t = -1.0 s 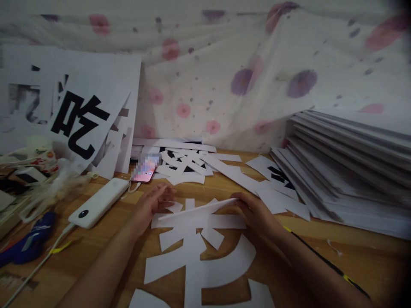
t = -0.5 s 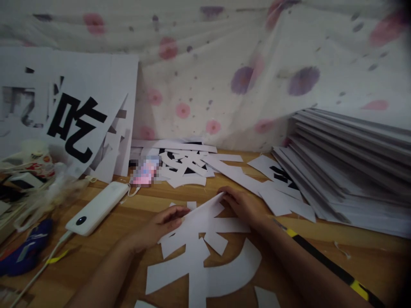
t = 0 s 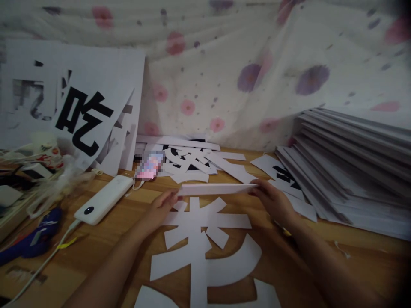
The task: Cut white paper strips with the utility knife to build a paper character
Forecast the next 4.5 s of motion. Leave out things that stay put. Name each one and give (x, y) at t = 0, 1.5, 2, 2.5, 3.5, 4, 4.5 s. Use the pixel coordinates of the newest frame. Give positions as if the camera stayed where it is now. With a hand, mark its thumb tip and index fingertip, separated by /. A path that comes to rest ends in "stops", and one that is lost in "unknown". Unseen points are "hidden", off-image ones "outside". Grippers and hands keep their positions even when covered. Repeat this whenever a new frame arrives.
long white paper strip: (217, 189) (213, 217) (231, 189) (234, 185) (260, 169) (268, 162) (220, 212)
white cut-out paper character: (199, 254) (199, 254) (198, 254) (200, 264) (196, 247) (191, 249) (191, 226)
left hand: (180, 193)/(182, 192) (160, 179)/(168, 181) (170, 230)/(191, 206) (182, 225)/(193, 205) (181, 192)/(176, 188) (194, 200)/(191, 189) (186, 171)/(182, 164)
right hand: (252, 188)/(248, 185) (254, 220)/(248, 214) (260, 209)/(258, 206) (262, 208)/(262, 204) (268, 207)/(264, 203) (268, 203)/(265, 200) (265, 218)/(261, 215)

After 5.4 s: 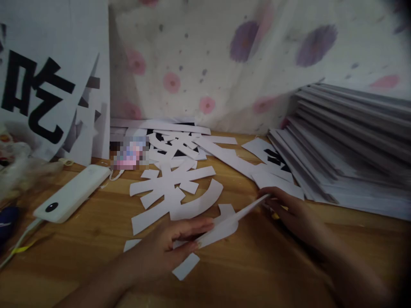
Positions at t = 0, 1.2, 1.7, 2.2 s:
long white paper strip: (228, 224) (216, 235) stops
left hand: (199, 244)/(213, 222) (193, 251)/(205, 218) (192, 248)/(206, 223) (181, 255)/(206, 234)
right hand: (267, 200)/(258, 196) (250, 222)/(247, 223) (248, 220)/(244, 219) (248, 222)/(238, 221)

